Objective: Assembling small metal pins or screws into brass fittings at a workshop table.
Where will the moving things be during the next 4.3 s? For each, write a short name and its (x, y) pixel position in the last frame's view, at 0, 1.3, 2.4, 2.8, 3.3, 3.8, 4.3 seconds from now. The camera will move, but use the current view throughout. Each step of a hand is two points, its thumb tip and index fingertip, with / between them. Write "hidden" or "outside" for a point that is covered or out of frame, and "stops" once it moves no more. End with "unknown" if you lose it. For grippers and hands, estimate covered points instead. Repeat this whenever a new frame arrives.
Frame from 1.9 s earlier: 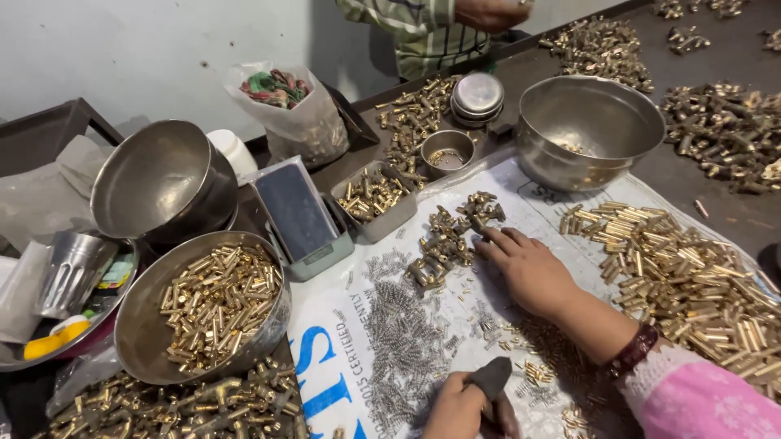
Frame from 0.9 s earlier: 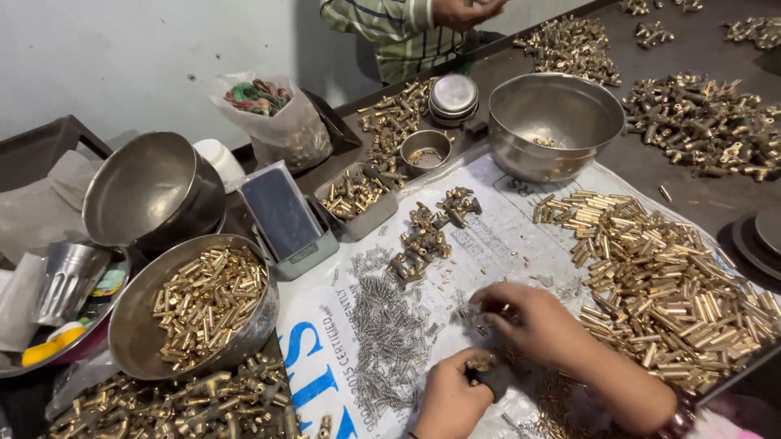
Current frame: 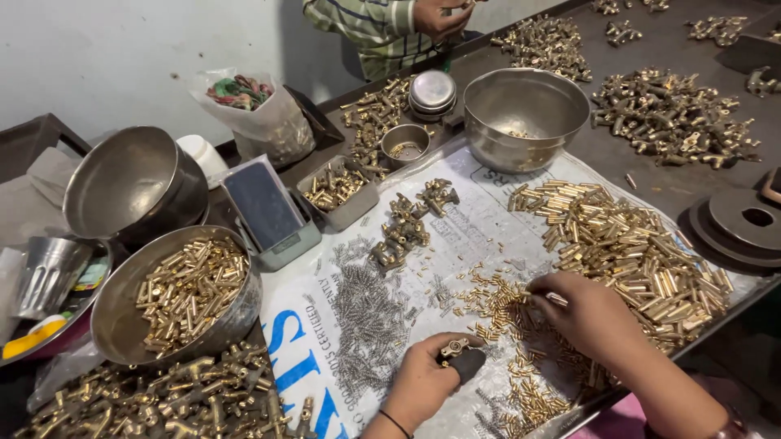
handful of brass fittings: (455, 349) (452, 350) (432, 355) (439, 365) (438, 380) (429, 342) (461, 365)
left hand: (478, 357)/(481, 346) (461, 364)/(470, 356) (416, 317)/(442, 349) (429, 323)/(446, 345) (447, 329)/(454, 362) (447, 331)/(447, 314) (483, 366)/(487, 358)
right hand: (531, 302)/(532, 286) (461, 346)/(460, 338) (456, 339)/(448, 329) (454, 352)/(452, 337) (419, 245)/(414, 225) (452, 273)/(446, 270) (433, 289)/(432, 278)

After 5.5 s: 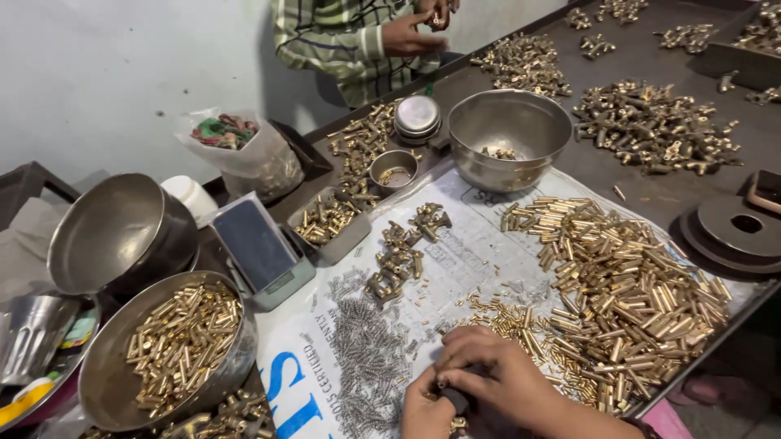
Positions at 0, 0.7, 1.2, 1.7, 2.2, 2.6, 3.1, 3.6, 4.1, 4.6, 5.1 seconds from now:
handful of brass fittings: (454, 412) (450, 404) (457, 386) (460, 394) (448, 406) (448, 404) (446, 404) (452, 411) (449, 407) (436, 393) (448, 391)
left hand: (463, 388)/(464, 365) (456, 368)/(464, 360) (468, 381)/(475, 373) (474, 389)/(481, 381) (446, 362)/(467, 377) (438, 358)/(460, 377) (428, 358)/(450, 365) (441, 353)/(460, 361) (450, 364)/(465, 372) (431, 360)/(438, 339) (467, 383)/(466, 363)
right hand: (452, 376)/(450, 371) (542, 263)/(539, 251) (473, 351)/(454, 341) (470, 359)/(445, 331) (481, 317)/(469, 298) (473, 349)/(463, 336) (453, 377)/(452, 365) (464, 369)/(462, 353) (424, 259)/(422, 252) (458, 350)/(453, 342) (458, 362)/(450, 353)

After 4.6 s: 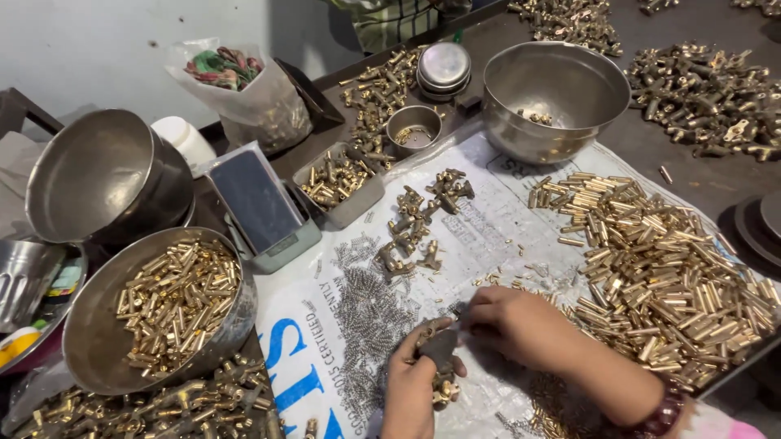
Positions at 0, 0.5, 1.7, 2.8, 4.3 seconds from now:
handful of brass fittings: (444, 380) (456, 377) (464, 387) (459, 400) (441, 390)
left hand: (442, 345)/(451, 323) (478, 372)/(478, 350) (476, 383)/(484, 372) (456, 352)/(480, 376) (428, 335)/(460, 363)
right hand: (473, 339)/(468, 328) (475, 355)/(467, 345) (487, 353)/(475, 348) (447, 310)/(447, 302) (496, 341)/(496, 334)

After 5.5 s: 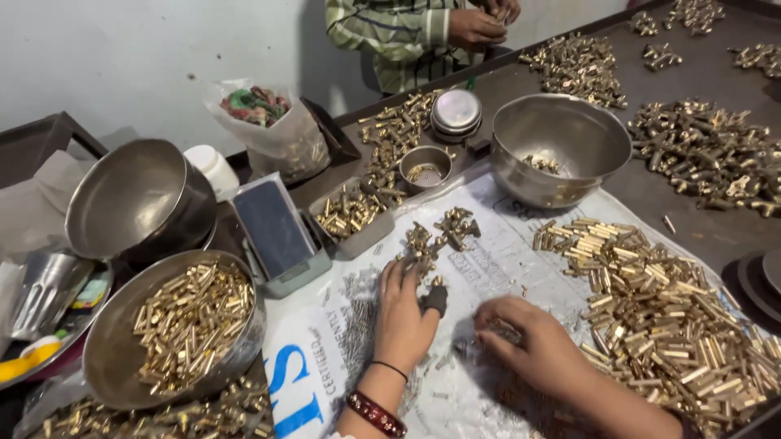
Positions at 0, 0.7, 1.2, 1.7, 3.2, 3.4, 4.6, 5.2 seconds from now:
small pile of brass fittings: (433, 244) (440, 251) (458, 299) (453, 291) stops
handful of brass fittings: hidden hidden hidden hidden (465, 420) (463, 421) outside (447, 434)
left hand: (434, 299)/(414, 264) (429, 250)/(411, 230) (423, 313)/(430, 297) (470, 409)/(458, 379) (489, 433)/(492, 410) (487, 433)/(491, 413) (476, 428)/outside (426, 384)/(462, 423)
right hand: (484, 338)/(482, 325) (447, 227)/(438, 229) (517, 276)/(492, 274) (515, 351)/(511, 337) (589, 339)/(596, 325) (571, 338)/(569, 323) (493, 430)/(494, 411) (472, 367)/(465, 350)

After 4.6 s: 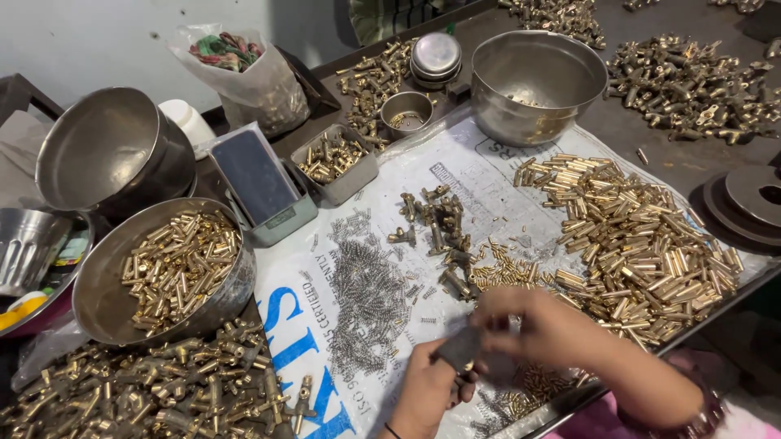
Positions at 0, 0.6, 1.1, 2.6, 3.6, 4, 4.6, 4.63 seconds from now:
handful of brass fittings: (463, 372) (439, 354) (446, 358) (450, 352) (445, 339) (446, 334) (463, 339) (462, 340)
brass pin: hidden hidden hidden hidden hidden (569, 236) (474, 324) (474, 325)
left hand: (466, 348)/(480, 361) (418, 311)/(453, 344) (421, 319)/(453, 339) (470, 357)/(464, 323) (464, 346)/(465, 328) (452, 356)/(467, 328) (476, 353)/(471, 330) (476, 353)/(472, 331)
right hand: (483, 345)/(483, 328) (461, 294)/(455, 281) (459, 349)/(458, 336) (436, 268)/(437, 259) (573, 252)/(561, 234) (553, 243)/(556, 233) (481, 317)/(478, 310) (481, 317)/(478, 310)

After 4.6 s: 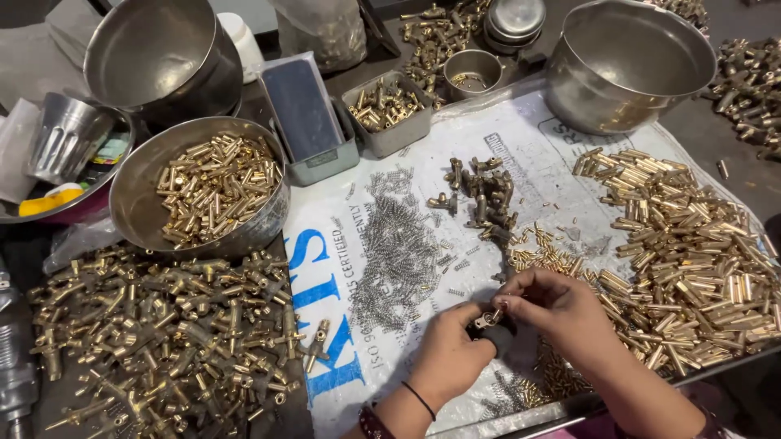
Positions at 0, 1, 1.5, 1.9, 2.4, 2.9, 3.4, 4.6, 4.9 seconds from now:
handful of brass fittings: (486, 321) (484, 352) (464, 337) (464, 329) (462, 332) (468, 344) (474, 338) (468, 315) (473, 316)
left hand: (499, 337)/(497, 315) (502, 345)/(509, 340) (471, 289)/(490, 329) (454, 281)/(484, 324) (447, 287)/(470, 315) (461, 308)/(472, 315) (479, 307)/(492, 325) (485, 322)/(493, 312) (478, 333)/(494, 312)
right hand: (510, 302)/(507, 295) (504, 316)/(502, 307) (539, 241)/(526, 229) (537, 239)/(539, 226) (486, 328)/(482, 310) (495, 330)/(497, 318) (511, 264)/(510, 253) (603, 263)/(604, 250) (611, 277)/(603, 262)

